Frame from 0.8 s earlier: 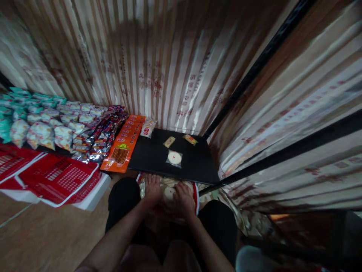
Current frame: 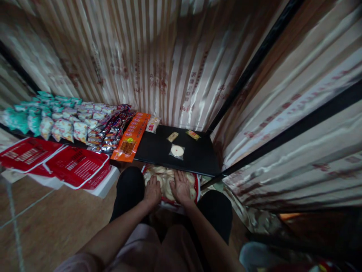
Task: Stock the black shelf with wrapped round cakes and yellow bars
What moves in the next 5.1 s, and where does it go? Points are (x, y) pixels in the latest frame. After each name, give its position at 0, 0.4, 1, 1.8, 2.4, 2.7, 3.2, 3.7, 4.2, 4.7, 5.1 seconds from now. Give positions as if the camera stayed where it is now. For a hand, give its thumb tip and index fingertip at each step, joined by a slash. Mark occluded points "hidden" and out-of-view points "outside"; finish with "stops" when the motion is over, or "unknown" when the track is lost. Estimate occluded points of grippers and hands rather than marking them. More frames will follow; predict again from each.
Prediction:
wrapped round white cake with red label: hidden hidden hidden hidden hidden hidden hidden hidden (163, 184) (160, 176) (163, 178)
left hand: (160, 191)/(160, 183) (160, 200)/(161, 198) (160, 209)/(161, 208) (159, 211)/(159, 209) (159, 210)/(159, 209) (159, 210)/(160, 207) (160, 210)/(164, 205) (159, 210)/(161, 209) (158, 180)/(160, 181) (159, 173)/(159, 168) (163, 176)/(162, 168)
right hand: (172, 183)/(175, 173) (168, 194)/(167, 188) (167, 202)/(168, 200) (170, 199)/(170, 198) (170, 197)/(171, 199) (167, 181)/(166, 175) (164, 176)/(167, 172) (170, 189)/(169, 182) (168, 194)/(168, 184) (165, 195)/(162, 188) (172, 187)/(172, 180)

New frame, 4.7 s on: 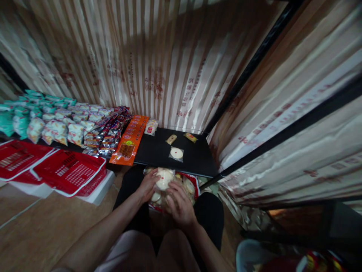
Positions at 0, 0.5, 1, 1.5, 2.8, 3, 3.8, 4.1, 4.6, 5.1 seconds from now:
wrapped round white cake with red label: (164, 179) (168, 180) (171, 180) (167, 170) (155, 137) (153, 133) (151, 130) stops
left hand: (162, 176)/(160, 170) (167, 179)/(165, 170) (167, 191)/(170, 179) (164, 175)/(162, 173) (152, 143)/(153, 135) (152, 143)/(152, 135) (152, 139)/(152, 133) (160, 157)/(164, 156) (151, 177)/(151, 168) unknown
right hand: (170, 198)/(166, 191) (176, 189)/(175, 182) (174, 183)/(171, 177) (171, 173)/(171, 173) (157, 137)/(156, 140) (155, 134)/(155, 136) (154, 135)/(157, 133) (162, 156)/(160, 154) (160, 181)/(156, 174) (162, 185)/(157, 177)

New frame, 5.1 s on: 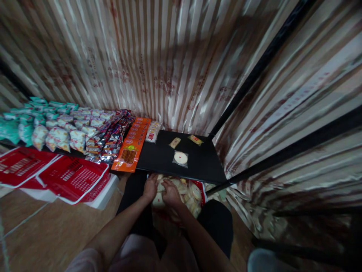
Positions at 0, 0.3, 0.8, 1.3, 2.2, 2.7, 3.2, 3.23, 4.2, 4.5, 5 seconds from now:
wrapped round white cake with red label: hidden (163, 188) (166, 190) (170, 176) (172, 138) (167, 130) stops
wrapped round white cake with red label: (180, 158) (180, 158) (180, 158) (180, 158) (180, 158) (180, 158) (180, 158) (180, 158) (181, 160) (181, 169) (177, 162)
right hand: (165, 192)/(160, 184) (170, 188)/(164, 183) (170, 189)/(167, 181) (174, 176)/(173, 174) (175, 139)/(175, 140) (171, 131)/(172, 131) (170, 131)/(172, 130) (170, 131)/(172, 131) (190, 158)/(188, 154) (190, 164)/(186, 161) (184, 161)/(184, 154)

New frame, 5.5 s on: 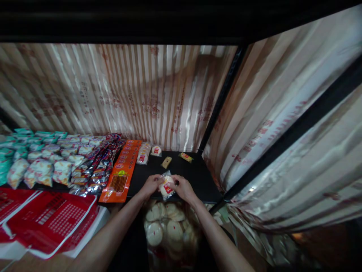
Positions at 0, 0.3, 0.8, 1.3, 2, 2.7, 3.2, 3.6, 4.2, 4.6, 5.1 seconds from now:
wrapped round white cake with red label: (167, 186) (165, 175) (163, 162) (161, 157) (157, 152) stops
small wrapped yellow bar: (166, 162) (166, 162) (171, 158) (177, 161) stops
left hand: (167, 179)/(166, 182) (158, 170)/(156, 167) (159, 164)/(159, 160) (160, 162)/(161, 156) (158, 160)/(159, 156) (160, 169)/(163, 165) (155, 215)/(158, 206) (155, 205)/(153, 201) (155, 209)/(156, 204) (159, 217)/(161, 209) (159, 206)/(161, 205)
right hand: (169, 184)/(169, 181) (165, 173)/(168, 175) (163, 159)/(164, 160) (164, 156)/(163, 158) (161, 155)/(161, 152) (164, 165)/(162, 160) (166, 210)/(160, 207) (161, 210)/(158, 203) (164, 213)/(158, 210) (167, 215)/(162, 211) (167, 210)/(169, 199)

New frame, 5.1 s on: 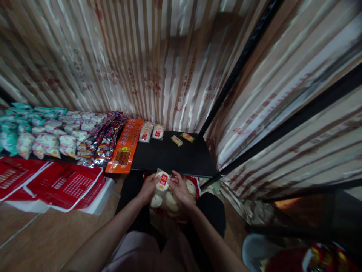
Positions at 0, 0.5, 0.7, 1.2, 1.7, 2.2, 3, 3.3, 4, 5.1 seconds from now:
wrapped round white cake with red label: (162, 181) (161, 185) (161, 182) (160, 168) (162, 152) (160, 141) (159, 136) stops
left hand: (162, 176)/(163, 176) (164, 177)/(166, 178) (162, 173)/(163, 173) (162, 159)/(161, 159) (158, 156)/(161, 151) (159, 150)/(161, 143) (159, 147)/(159, 140) (160, 148)/(161, 142) (159, 186)/(160, 179) (161, 180)/(163, 177)
right hand: (168, 180)/(171, 172) (165, 184)/(158, 170) (164, 180)/(160, 169) (163, 163)/(163, 165) (166, 149)/(165, 151) (165, 139)/(164, 139) (163, 139)/(163, 136) (166, 143)/(166, 140) (164, 184)/(159, 179) (165, 181)/(164, 172)

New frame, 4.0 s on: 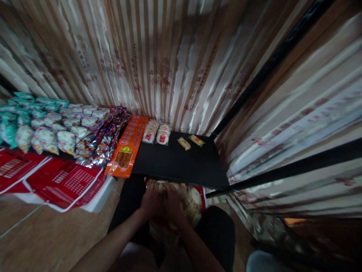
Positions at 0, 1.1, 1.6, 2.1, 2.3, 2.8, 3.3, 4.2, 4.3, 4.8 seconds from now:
wrapped round white cake with red label: hidden (164, 193) (165, 186) (164, 177) (163, 177) (162, 168) (164, 148) (163, 141) stops
left hand: (161, 195)/(162, 187) (163, 191)/(166, 187) (161, 179)/(163, 178) (161, 180)/(160, 173) (159, 178)/(157, 171) (160, 167)/(162, 161) (160, 158)/(162, 148) (160, 155)/(163, 145) (160, 155)/(163, 145) (161, 182)/(167, 182)
right hand: (167, 193)/(161, 186) (168, 192)/(167, 181) (171, 186)/(172, 186) (166, 185)/(163, 184) (165, 182)/(172, 175) (166, 169)/(166, 165) (167, 149)/(167, 147) (166, 145)/(168, 141) (166, 145)/(170, 140) (172, 171)/(168, 167)

